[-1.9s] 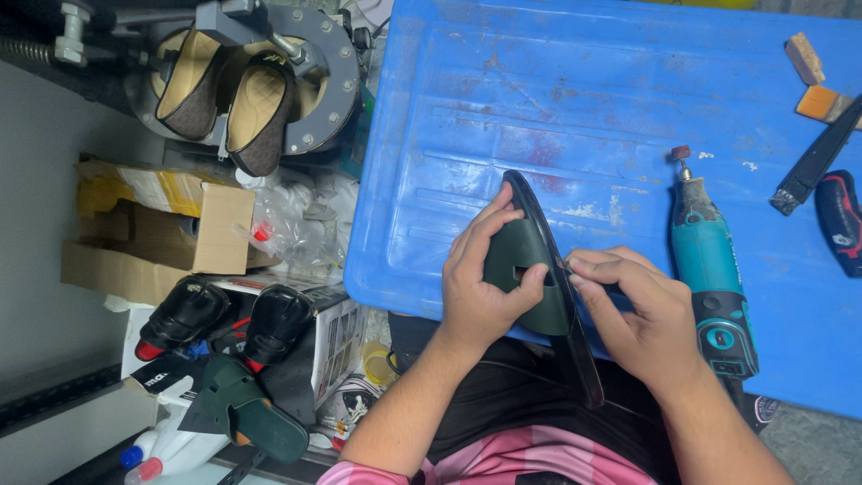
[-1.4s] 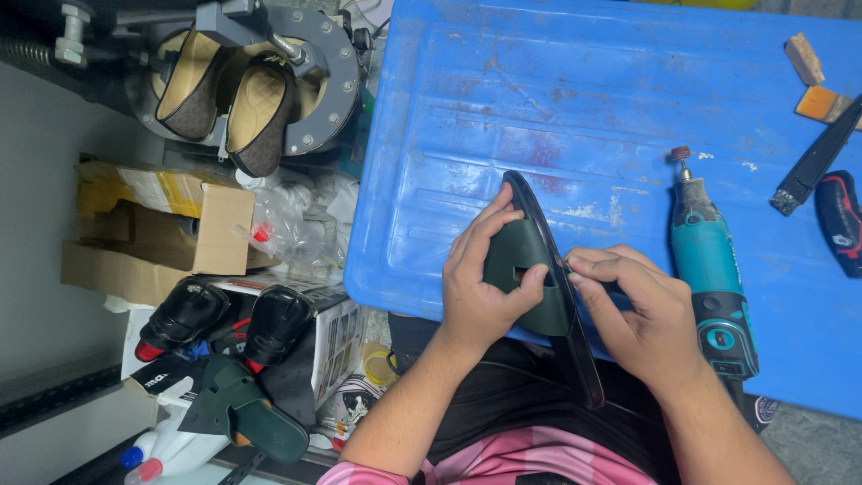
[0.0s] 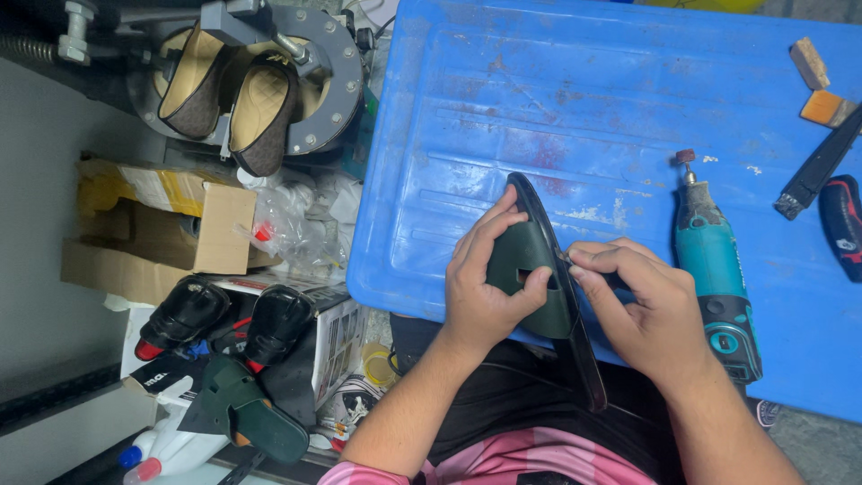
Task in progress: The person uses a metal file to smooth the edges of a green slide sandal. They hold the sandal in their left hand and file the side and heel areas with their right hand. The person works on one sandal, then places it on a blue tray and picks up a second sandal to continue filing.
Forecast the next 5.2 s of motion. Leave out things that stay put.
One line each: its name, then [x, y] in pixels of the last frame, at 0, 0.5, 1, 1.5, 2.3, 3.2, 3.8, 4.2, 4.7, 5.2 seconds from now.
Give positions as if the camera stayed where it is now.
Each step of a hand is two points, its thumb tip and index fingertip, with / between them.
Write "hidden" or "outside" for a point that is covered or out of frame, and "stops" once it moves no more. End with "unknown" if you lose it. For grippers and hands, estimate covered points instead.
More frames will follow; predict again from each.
green slide sandal with black sole: [548, 283] [549, 287] [549, 316] [508, 353] [527, 363] [556, 331] [563, 332] stops
small dark metal file: [597, 276] [596, 278] [625, 336] [597, 340] [621, 343] [674, 329] [633, 330] [613, 354] [608, 348] [599, 347]
left hand: [545, 272]/[520, 216] [544, 275]/[517, 219] [533, 283]/[518, 278] [501, 313]/[481, 304] [544, 334]/[521, 325] [548, 293]/[533, 295] [535, 288]/[527, 286] [555, 316]/[537, 313] [553, 319]/[538, 315] [555, 323]/[540, 319]
right hand: [578, 273]/[582, 263] [576, 274]/[580, 263] [603, 324]/[606, 314] [558, 348]/[553, 299] [588, 333]/[582, 316] [632, 311]/[649, 303] [625, 343]/[639, 323] [608, 360]/[614, 346] [602, 351]/[609, 340] [600, 352]/[610, 342]

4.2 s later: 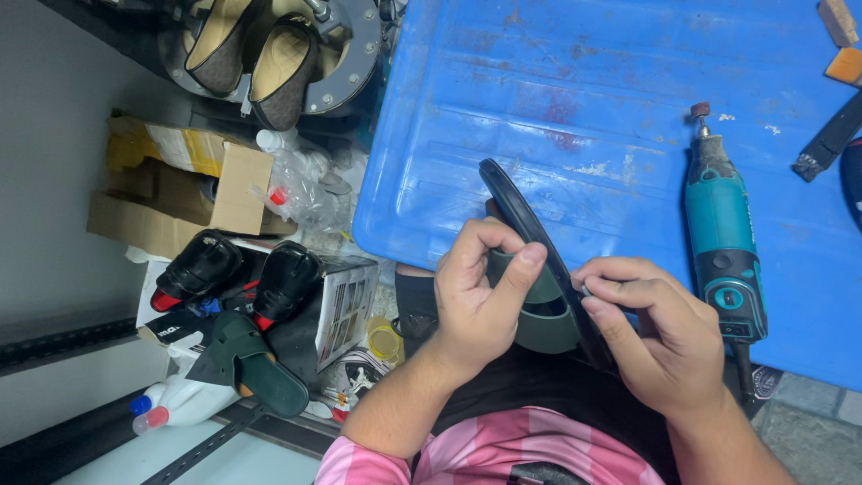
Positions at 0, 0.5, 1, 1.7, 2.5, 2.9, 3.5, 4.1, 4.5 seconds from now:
small dark metal file: [594, 296] [589, 290] [580, 288] stops
left hand: [537, 251]/[519, 251] [534, 255]/[520, 253] [537, 261]/[523, 258] [540, 265]/[524, 262] [544, 267]/[530, 265] [547, 271]/[533, 268] stops

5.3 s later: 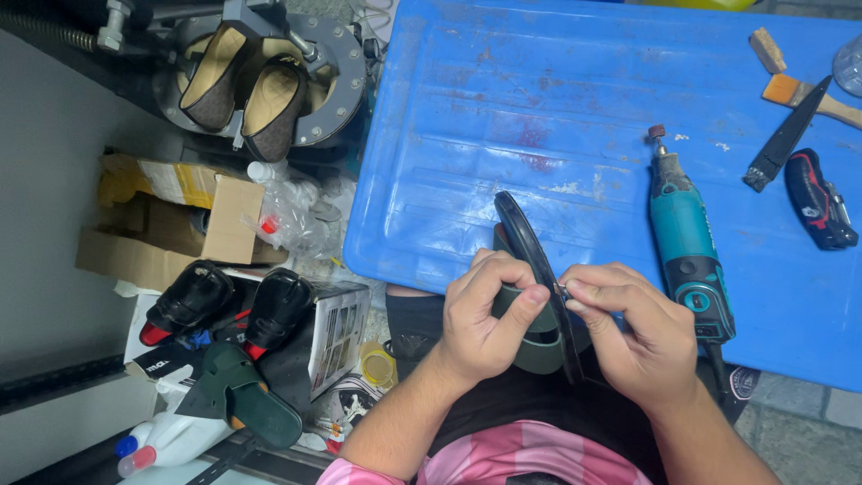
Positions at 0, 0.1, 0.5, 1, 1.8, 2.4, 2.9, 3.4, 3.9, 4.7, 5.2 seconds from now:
green slide sandal with black sole: [547, 286] [548, 286] [550, 297] [549, 301] [543, 275] [543, 273] [543, 275] [543, 277] [545, 279] [568, 289] [545, 298]
small dark metal file: [568, 295] [569, 296] [573, 306] [619, 284] [590, 298] [596, 298] [593, 294] [592, 291] [592, 288] [614, 285] [635, 284]
left hand: [544, 291]/[529, 288] [546, 292]/[530, 290] [553, 305]/[536, 300] [549, 307]/[533, 305] [549, 283]/[534, 281] [549, 281]/[532, 276] [548, 281]/[532, 277] [549, 284]/[533, 279] [553, 291]/[536, 283] [586, 350]/[564, 328] [499, 286]/[492, 265]
right hand: [570, 299]/[579, 288] [571, 300]/[579, 290] [575, 310]/[582, 299] [620, 293]/[625, 281] [583, 302]/[585, 281] [578, 292]/[582, 275] [574, 286]/[577, 272] [574, 284]/[576, 270] [574, 283]/[574, 268] [593, 300]/[586, 236] [586, 266]/[587, 233]

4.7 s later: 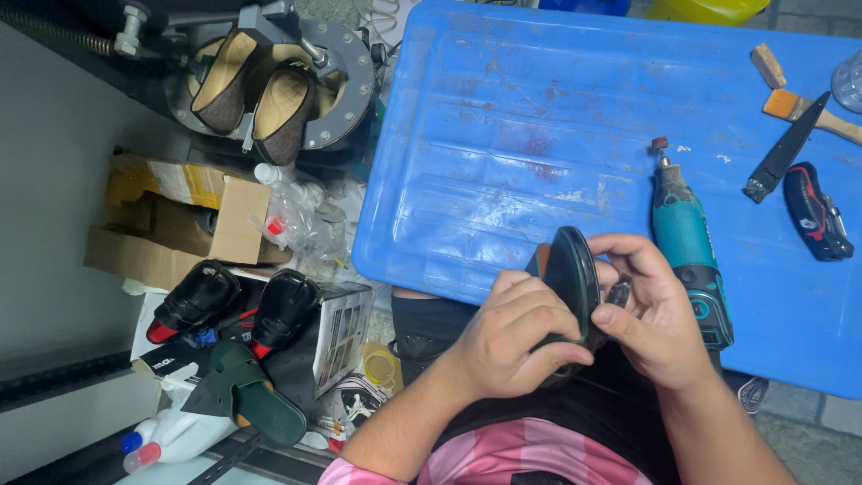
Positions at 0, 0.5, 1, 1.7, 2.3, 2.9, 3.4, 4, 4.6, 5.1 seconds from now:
green slide sandal with black sole: [572, 299] [549, 307] [532, 279] [528, 221] [530, 276] [513, 204] [515, 210] [511, 203] [522, 211] [520, 216]
small dark metal file: [617, 296] [637, 295] [644, 302] [670, 302] [631, 231] [602, 310] [605, 275] [605, 275] [621, 281] [624, 293]
left hand: [589, 360]/[567, 338] [506, 296]/[498, 275] [478, 181]/[518, 183] [412, 187]/[448, 158] [514, 288]/[502, 275] [490, 214]/[496, 227] [504, 224]/[503, 242] [510, 219]/[494, 237] [543, 247]/[509, 245] [536, 260]/[503, 254]
right hand: [596, 311]/[590, 248] [589, 276]/[591, 244] [590, 292]/[592, 241] [610, 286]/[630, 262] [602, 202]/[609, 166] [555, 308]/[553, 266] [566, 264]/[559, 261] [570, 266]/[553, 255] [575, 271]/[572, 246] [578, 281]/[573, 259]

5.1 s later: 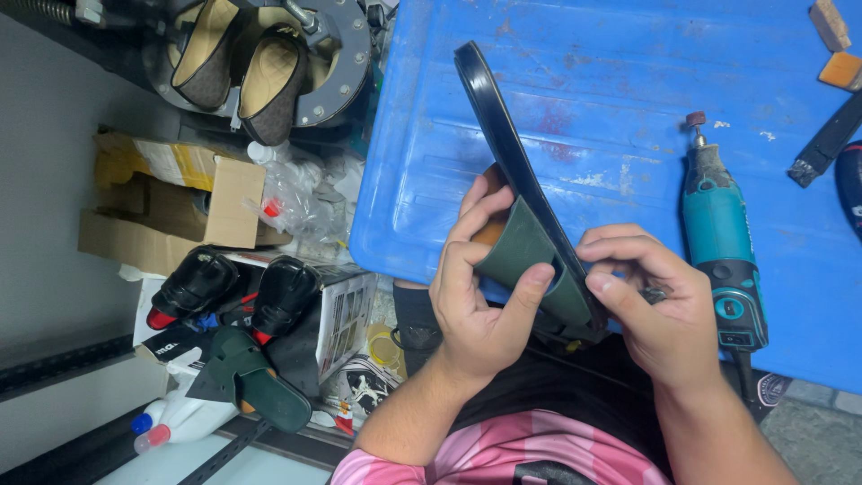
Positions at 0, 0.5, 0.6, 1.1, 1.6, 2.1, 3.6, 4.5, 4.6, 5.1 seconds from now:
green slide sandal with black sole: [531, 209] [519, 213] [516, 214] [508, 208] [509, 212] [509, 211] [513, 211] stops
small dark metal file: [648, 295] [646, 288] [650, 286] [621, 282] [613, 286] stops
left hand: [548, 264]/[511, 255] [537, 256]/[496, 242] [539, 254]/[496, 240] [552, 269]/[499, 239] [551, 278]/[494, 248] [551, 279]/[496, 250] [554, 282]/[497, 252] stops
right hand: [595, 281]/[590, 256] [645, 303]/[657, 264] [637, 288]/[656, 270] [594, 282]/[599, 274] [589, 285]/[589, 271] [589, 280]/[585, 263] [589, 274]/[585, 262] stops

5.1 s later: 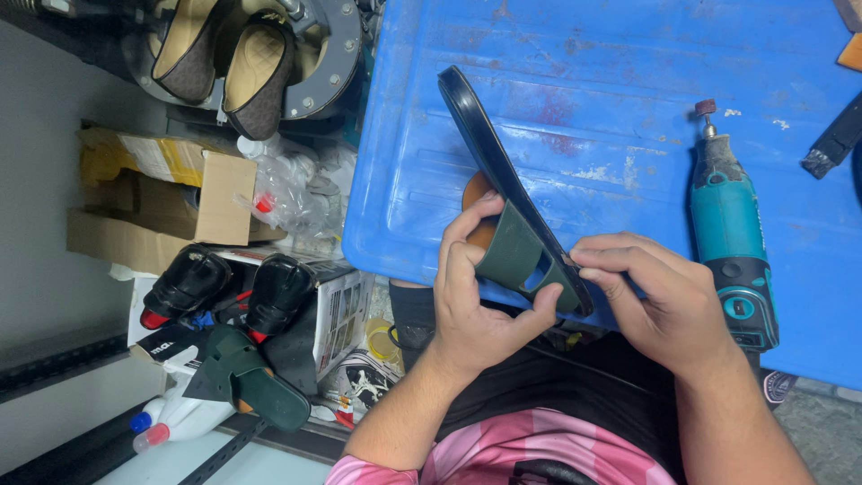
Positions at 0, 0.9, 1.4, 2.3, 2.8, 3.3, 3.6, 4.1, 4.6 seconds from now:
small dark metal file: [616, 278] [613, 273] [612, 270] [610, 267] [608, 265] [607, 262] [607, 261] [607, 258] hidden
right hand: [586, 267]/[584, 257] [584, 264]/[583, 252] [585, 261]/[583, 251] [584, 257]/[580, 247] [583, 256]/[579, 246] [585, 251]/[578, 243] stops

